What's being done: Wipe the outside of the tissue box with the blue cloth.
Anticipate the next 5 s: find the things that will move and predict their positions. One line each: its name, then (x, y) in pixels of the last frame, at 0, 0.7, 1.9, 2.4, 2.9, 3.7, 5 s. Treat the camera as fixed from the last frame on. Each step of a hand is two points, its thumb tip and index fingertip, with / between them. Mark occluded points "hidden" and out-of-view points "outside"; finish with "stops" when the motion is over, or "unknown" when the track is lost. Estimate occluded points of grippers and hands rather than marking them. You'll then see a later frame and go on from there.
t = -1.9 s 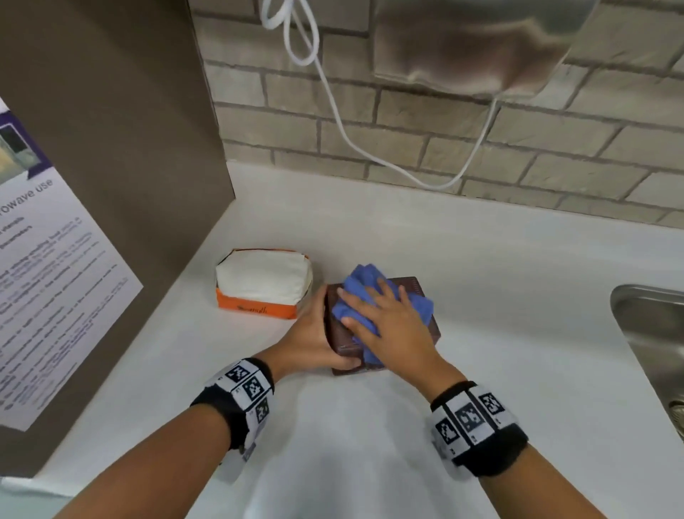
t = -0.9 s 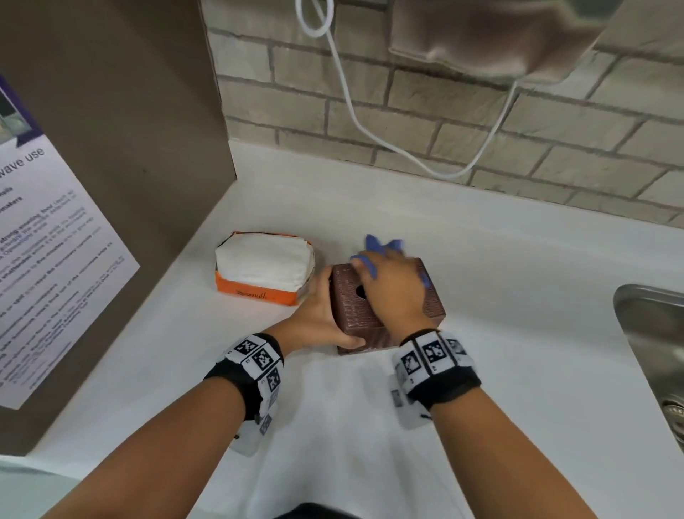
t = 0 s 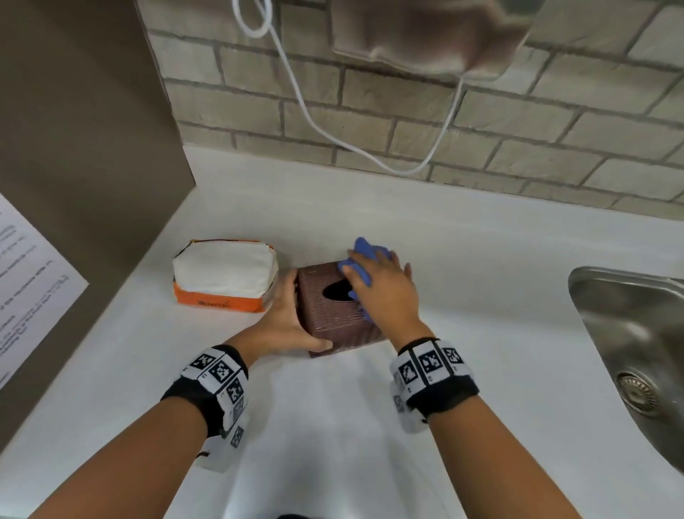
brown tissue box: (344, 305) (362, 300) (360, 301) (359, 299) (362, 300) (353, 304) (359, 290)
blue cloth: (364, 264) (325, 277) (315, 284) (343, 285) (326, 265) (389, 292) (415, 304)
left hand: (333, 343)/(309, 273) (316, 334)/(316, 305) (300, 321)/(314, 316) (338, 335)/(319, 293) (336, 343)/(312, 270) (335, 345)/(307, 268) (339, 328)/(320, 250)
right hand: (347, 268)/(349, 255) (296, 296)/(298, 295) (284, 313)/(288, 306) (307, 300)/(314, 286) (304, 277)/(305, 267) (365, 312)/(363, 299) (412, 255)/(422, 251)

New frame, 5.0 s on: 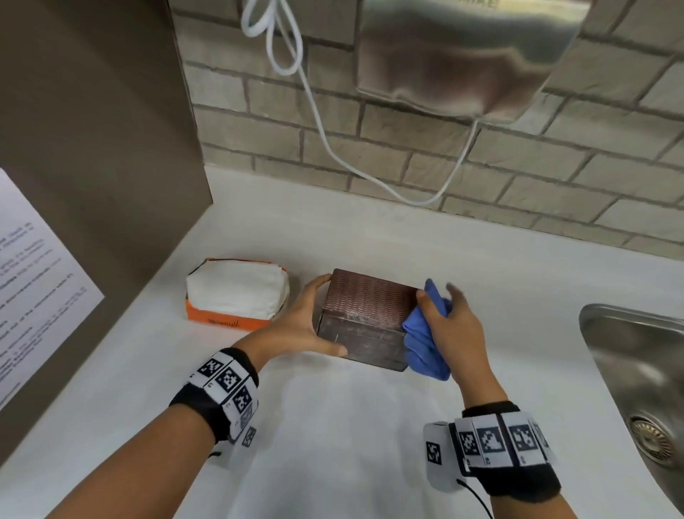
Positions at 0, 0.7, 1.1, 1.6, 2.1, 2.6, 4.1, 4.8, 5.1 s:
brown tissue box: (370, 319) (370, 324) (379, 318) (376, 315) (376, 316) (355, 301) (366, 306) stops
blue cloth: (425, 336) (396, 294) (354, 299) (349, 294) (351, 295) (431, 340) (389, 257) (374, 276) (395, 277)
flat brown tissue box base panel: (362, 341) (368, 349) (375, 345) (374, 341) (374, 340) (362, 313) (370, 329) (362, 334) (361, 335)
left hand: (348, 355)/(332, 275) (353, 354)/(345, 293) (351, 341)/(350, 308) (345, 334)/(340, 311) (346, 332)/(336, 311) (336, 330)/(318, 284) (359, 328)/(353, 266) (358, 325)/(350, 265) (364, 318)/(352, 269)
right hand: (424, 287)/(433, 282) (369, 294)/(363, 285) (330, 304)/(329, 294) (328, 306)/(318, 301) (323, 304)/(319, 293) (466, 307)/(417, 305) (386, 261)/(379, 246) (350, 288)/(341, 279) (354, 275)/(350, 271)

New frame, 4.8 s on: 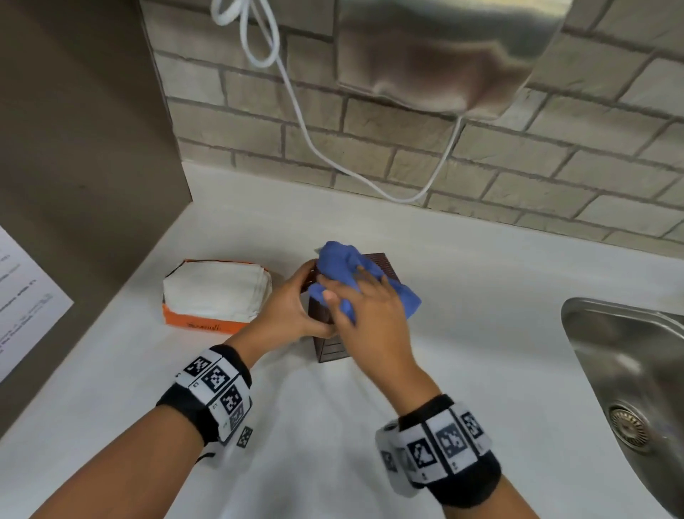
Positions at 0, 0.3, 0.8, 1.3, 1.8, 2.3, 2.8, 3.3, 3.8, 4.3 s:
brown tissue box: (348, 307) (350, 307) (352, 304) (350, 299) (355, 306) (349, 311) (353, 307) (355, 306) (350, 306) (362, 295)
blue cloth: (357, 277) (379, 278) (401, 302) (384, 371) (421, 310) (352, 293) (344, 293) (346, 291) (409, 301) (370, 368)
flat brown tissue box base panel: (346, 336) (346, 337) (356, 326) (354, 311) (354, 326) (342, 337) (346, 335) (350, 332) (354, 330) (363, 305)
left hand: (342, 327)/(334, 265) (348, 320)/(335, 269) (344, 328)/(328, 266) (316, 324)/(310, 269) (323, 336)/(313, 271) (327, 342)/(314, 290) (319, 336)/(314, 308) (318, 327)/(309, 314) (332, 344)/(313, 279) (331, 335)/(326, 290)
right hand: (333, 290)/(324, 280) (337, 277)/(334, 271) (403, 259)/(379, 262) (391, 334)/(373, 310) (385, 314)/(398, 307) (299, 297)/(302, 278) (306, 297)/(306, 296) (289, 303)/(303, 285) (415, 262)/(396, 272) (385, 329)/(367, 313)

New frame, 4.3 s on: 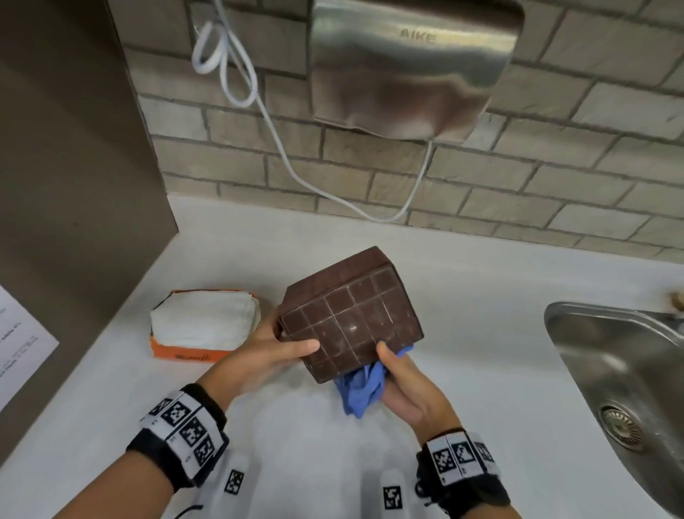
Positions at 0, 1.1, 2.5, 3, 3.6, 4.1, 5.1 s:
brown tissue box: (349, 315) (336, 319) (334, 317) (340, 317) (328, 301) (325, 295) (346, 305)
blue cloth: (362, 386) (338, 278) (360, 272) (377, 348) (375, 294) (376, 271) (397, 359)
flat brown tissue box base panel: (352, 324) (337, 348) (340, 340) (340, 339) (332, 321) (328, 307) (348, 298)
left hand: (321, 357)/(315, 312) (328, 337)/(320, 289) (331, 340)/(308, 278) (325, 338)/(310, 277) (311, 329)/(307, 280) (297, 317)/(305, 281) (300, 301)/(309, 285)
right hand: (373, 346)/(357, 332) (310, 297)/(319, 277) (353, 269)/(347, 270) (376, 296)/(357, 306) (385, 255)/(357, 289) (378, 238)/(355, 216) (395, 302)/(382, 298)

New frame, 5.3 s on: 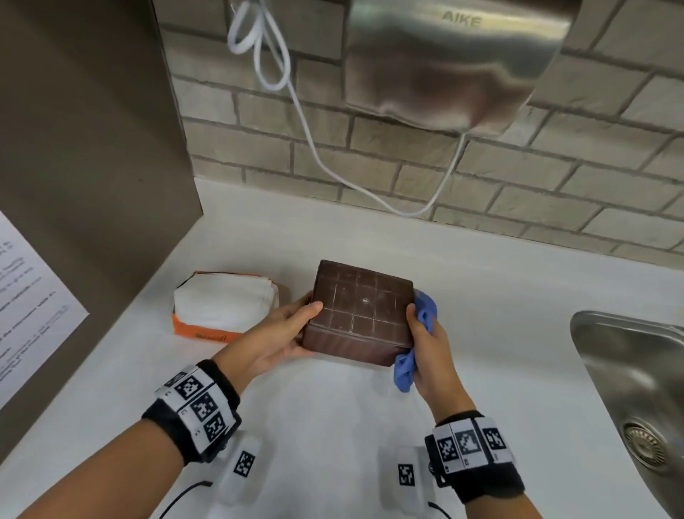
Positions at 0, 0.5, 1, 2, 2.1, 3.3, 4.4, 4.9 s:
brown tissue box: (359, 312) (352, 329) (357, 326) (359, 333) (360, 329) stops
blue cloth: (415, 340) (411, 309) (359, 309) (339, 299) (333, 303) (340, 296) (338, 335) (399, 322)
flat brown tissue box base panel: (361, 301) (354, 315) (357, 316) (361, 322) (361, 318) (361, 319) (363, 320) (361, 313)
left hand: (321, 303)/(329, 296) (318, 316)/(329, 317) (325, 329)/(331, 314) (327, 329)/(330, 318) (328, 329)/(331, 318) (327, 327)/(329, 315) (328, 284)/(321, 321) (342, 312)/(330, 297)
right hand: (410, 305)/(400, 296) (404, 285)/(441, 256) (361, 332)/(339, 298) (338, 309)/(317, 283) (330, 323)/(309, 297) (327, 305)/(316, 286) (313, 364)/(306, 339) (385, 339)/(386, 316)

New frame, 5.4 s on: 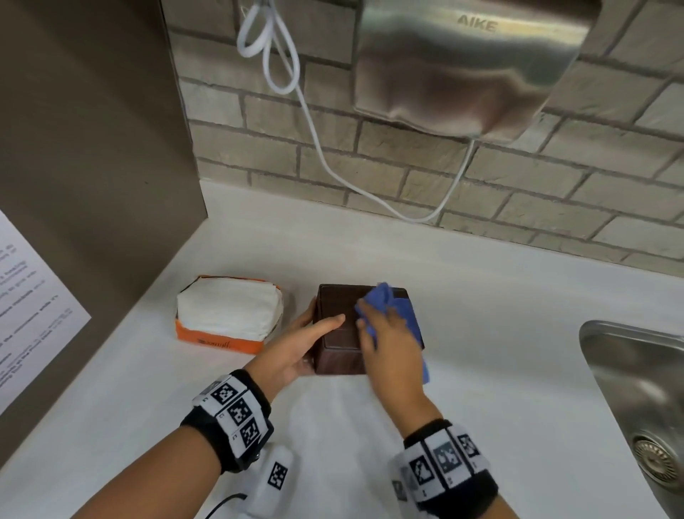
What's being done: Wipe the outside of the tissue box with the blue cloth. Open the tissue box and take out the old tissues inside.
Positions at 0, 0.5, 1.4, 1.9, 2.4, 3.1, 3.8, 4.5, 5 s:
blue cloth: (392, 318) (403, 292) (514, 383) (473, 382) stops
flat brown tissue box base panel: (364, 317) (359, 317) (372, 317) (370, 317) (365, 315) (364, 317) (378, 298) (405, 311) (352, 463)
left hand: (346, 320)/(342, 301) (346, 318)/(329, 297) (347, 316)/(342, 301) (344, 314)/(337, 296) (349, 374)/(324, 280) (334, 367)/(327, 283) (331, 363)/(326, 290) (351, 358)/(323, 303) (263, 400)/(262, 346)
right hand: (362, 322)/(361, 300) (395, 303)/(392, 282) (501, 362)/(506, 356) (399, 373)/(413, 286) (386, 363)/(384, 281) (387, 369)/(377, 286) (399, 319)/(385, 288) (459, 310)/(459, 281) (405, 429)/(408, 433)

